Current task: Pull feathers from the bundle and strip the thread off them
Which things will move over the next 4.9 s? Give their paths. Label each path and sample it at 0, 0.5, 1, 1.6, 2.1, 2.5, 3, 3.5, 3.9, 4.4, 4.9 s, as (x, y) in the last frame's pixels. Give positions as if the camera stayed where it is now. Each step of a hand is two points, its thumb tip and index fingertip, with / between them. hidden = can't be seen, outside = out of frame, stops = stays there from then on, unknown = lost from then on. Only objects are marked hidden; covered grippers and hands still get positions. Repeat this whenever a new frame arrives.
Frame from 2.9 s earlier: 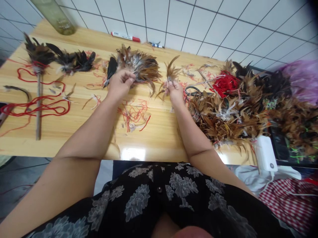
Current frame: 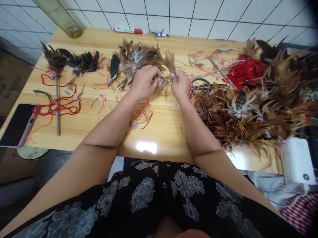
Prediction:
small bunch of brown feathers: (170, 65) (169, 67) (167, 70) (168, 66) (164, 68) (168, 68) (167, 68) (165, 67) (172, 66) (182, 63) (182, 63)
left hand: (162, 81)/(157, 80) (162, 80)/(158, 81) (160, 76)/(162, 80) (161, 76)/(165, 75) (164, 77)/(161, 83) (165, 80)/(162, 82) (162, 76)/(160, 74) (162, 76)/(161, 74) (157, 69)/(154, 68) (157, 77)/(158, 80) (159, 67)/(155, 72)
right hand: (168, 72)/(171, 80) (168, 74)/(172, 83) (163, 75)/(169, 85) (164, 77)/(169, 82) (165, 78)/(167, 84) (165, 76)/(167, 85) (162, 72)/(168, 84) (158, 75)/(165, 83) (162, 68)/(170, 79) (169, 66)/(172, 78) unknown

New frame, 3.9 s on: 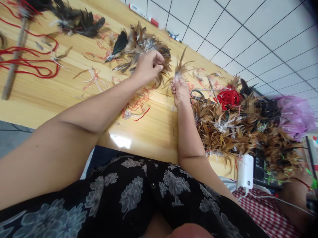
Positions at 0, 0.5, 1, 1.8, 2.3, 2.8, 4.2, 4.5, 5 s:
small bunch of brown feathers: (179, 71) (188, 72) (187, 71) (186, 70) (183, 70) (167, 79) (174, 71) (174, 71) (165, 62)
left hand: (165, 67)/(163, 65) (161, 74)/(161, 78) (169, 66)/(162, 69) (158, 94)/(155, 92) (164, 77)/(160, 74) (167, 81)/(163, 77) (173, 81)/(167, 79) (176, 81)/(167, 81) (172, 70)/(166, 71)
right hand: (171, 68)/(173, 81) (177, 69)/(174, 81) unknown

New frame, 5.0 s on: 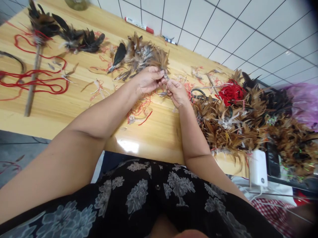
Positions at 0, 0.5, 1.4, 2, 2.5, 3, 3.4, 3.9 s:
small bunch of brown feathers: (162, 66) (164, 67) (178, 67) (185, 67) (187, 67) (180, 69) (173, 70) (172, 70)
single brown feather: (163, 95) (163, 95) (163, 95) (169, 92) (169, 90) (168, 83) hidden hidden

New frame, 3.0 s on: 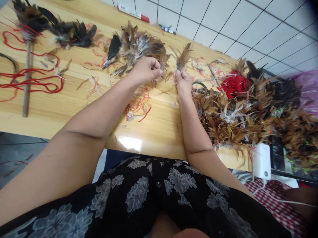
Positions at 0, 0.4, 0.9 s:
small bunch of brown feathers: (179, 60) (172, 62) (171, 62)

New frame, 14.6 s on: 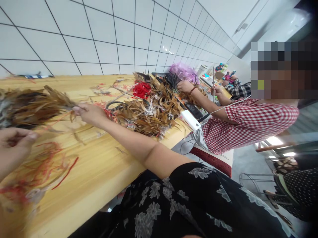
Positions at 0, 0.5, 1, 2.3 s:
small bunch of brown feathers: (62, 101) (66, 101) (60, 113) (49, 105)
right hand: (66, 115)/(74, 116) (105, 106)/(108, 123) (78, 114)/(73, 117) (66, 104)/(66, 110)

